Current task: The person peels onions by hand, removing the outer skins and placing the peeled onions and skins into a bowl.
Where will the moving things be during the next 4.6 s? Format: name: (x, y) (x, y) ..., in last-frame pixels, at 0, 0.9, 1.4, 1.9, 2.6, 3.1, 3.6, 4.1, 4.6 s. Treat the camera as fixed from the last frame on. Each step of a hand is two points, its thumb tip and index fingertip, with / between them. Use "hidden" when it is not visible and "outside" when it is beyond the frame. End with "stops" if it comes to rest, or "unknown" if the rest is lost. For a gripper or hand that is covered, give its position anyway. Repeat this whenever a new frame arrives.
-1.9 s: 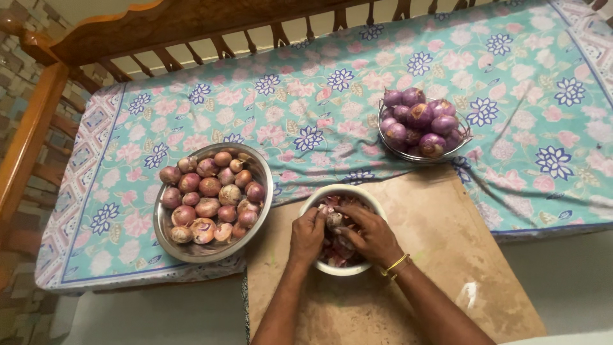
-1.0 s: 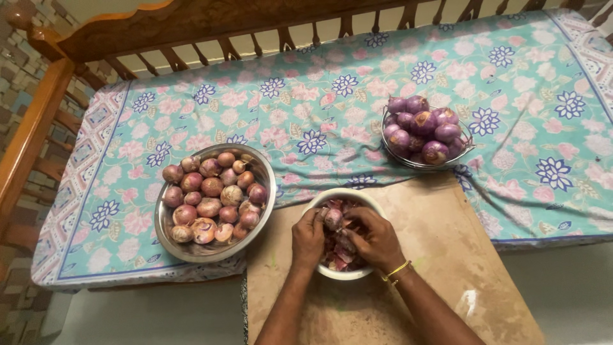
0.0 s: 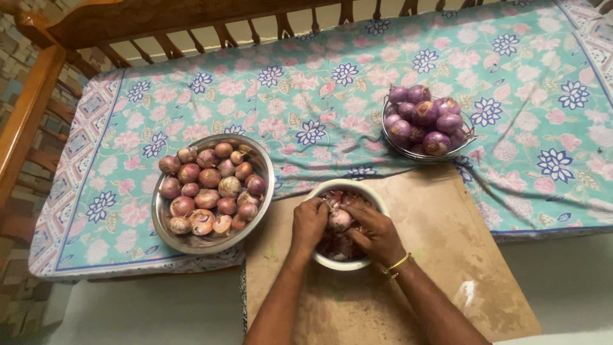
small red onion: (340, 219) (342, 211) (336, 210) (333, 212) (338, 211) (334, 206) (336, 208) (335, 207) (334, 204)
left hand: (328, 201)/(327, 203) (349, 225)/(339, 197) (333, 223)/(338, 192) (335, 222)/(330, 200) (338, 222)/(338, 196) (334, 216)/(331, 193) (336, 219)/(334, 194) (334, 218)/(330, 194) (333, 214)/(329, 192)
right hand: (351, 231)/(346, 206) (351, 225)/(356, 198) (343, 231)/(345, 197) (343, 219)/(343, 198) (344, 220)/(341, 199) (344, 219)/(345, 198) (344, 215)/(338, 197) (344, 212)/(340, 198) (351, 211)/(340, 199)

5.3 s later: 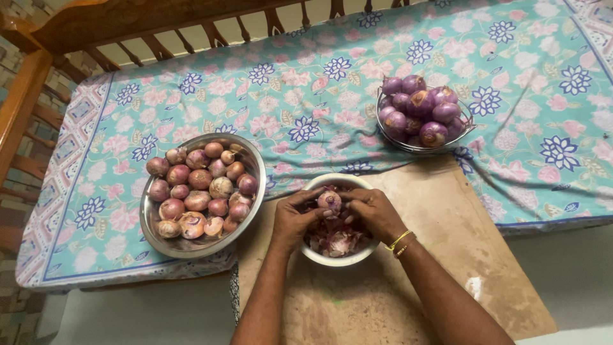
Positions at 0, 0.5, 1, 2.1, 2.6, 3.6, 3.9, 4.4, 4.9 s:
left hand: (328, 212)/(324, 189) (329, 215)/(325, 191) (327, 209)/(322, 188) (324, 211)/(319, 191) (313, 208)/(316, 186) (332, 218)/(328, 187) stops
right hand: (349, 203)/(335, 195) (345, 206)/(334, 196) (343, 204)/(335, 194) (342, 204)/(339, 198) (341, 204)/(337, 194) (344, 209)/(336, 193) (340, 213)/(334, 195) (348, 212)/(336, 195) (340, 208)/(334, 195)

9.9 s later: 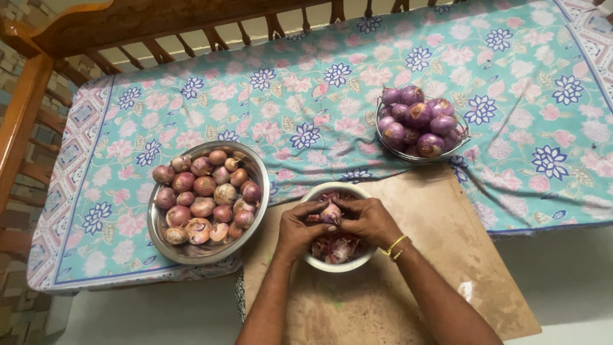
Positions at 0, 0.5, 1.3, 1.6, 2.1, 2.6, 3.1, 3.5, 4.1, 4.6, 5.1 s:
left hand: (332, 228)/(327, 203) (332, 225)/(325, 200) (332, 226)/(322, 195) (332, 224)/(330, 197) (331, 225)/(327, 195) (330, 223)/(324, 197) (331, 223)/(323, 203) (323, 226)/(319, 205) (322, 225)/(316, 196) stops
right hand: (339, 223)/(334, 199) (345, 220)/(333, 199) (339, 218)/(337, 201) (340, 218)/(338, 200) (336, 221)/(336, 203) (340, 217)/(338, 201) (342, 215)/(341, 205) (346, 211)/(348, 204) (339, 220)/(337, 203) (346, 218)/(338, 208) (341, 217)/(338, 210)

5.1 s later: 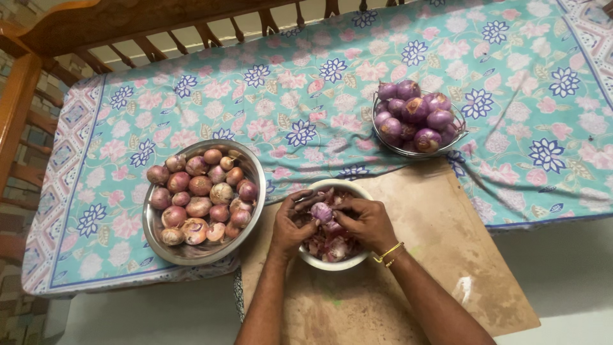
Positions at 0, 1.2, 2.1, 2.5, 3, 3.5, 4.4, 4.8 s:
left hand: (319, 222)/(310, 191) (326, 228)/(312, 188) (327, 223)/(326, 199) (317, 209)/(318, 203) (314, 204)/(317, 199) (317, 209)/(321, 203) (319, 199)/(327, 211) (321, 197)/(325, 211)
right hand: (338, 215)/(335, 208) (332, 216)/(328, 207) (342, 209)/(343, 208) (335, 210)/(339, 214) (332, 219)/(333, 210) (326, 232)/(329, 207) (323, 230)/(330, 208) (321, 230)/(328, 204)

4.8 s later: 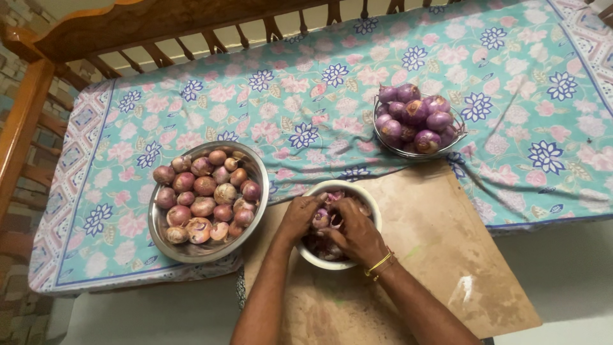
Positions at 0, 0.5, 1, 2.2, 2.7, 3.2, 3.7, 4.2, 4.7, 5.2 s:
small red onion: (320, 218) (319, 219) (318, 217) (325, 204) (322, 200) (324, 199) (324, 205) stops
left hand: (323, 197)/(327, 211) (321, 194)/(327, 211) (319, 193)/(326, 208) (319, 200)/(327, 197) (312, 196)/(328, 192) (315, 197)/(323, 189) (323, 210)/(323, 194) (327, 218)/(325, 198) (327, 215)/(327, 201) (324, 212)/(322, 199)
right hand: (323, 230)/(330, 203) (321, 231)/(326, 209) (324, 231)/(330, 205) (331, 229)/(338, 218) (327, 222)/(336, 204) (334, 227)/(335, 210) (335, 222)/(341, 197) stops

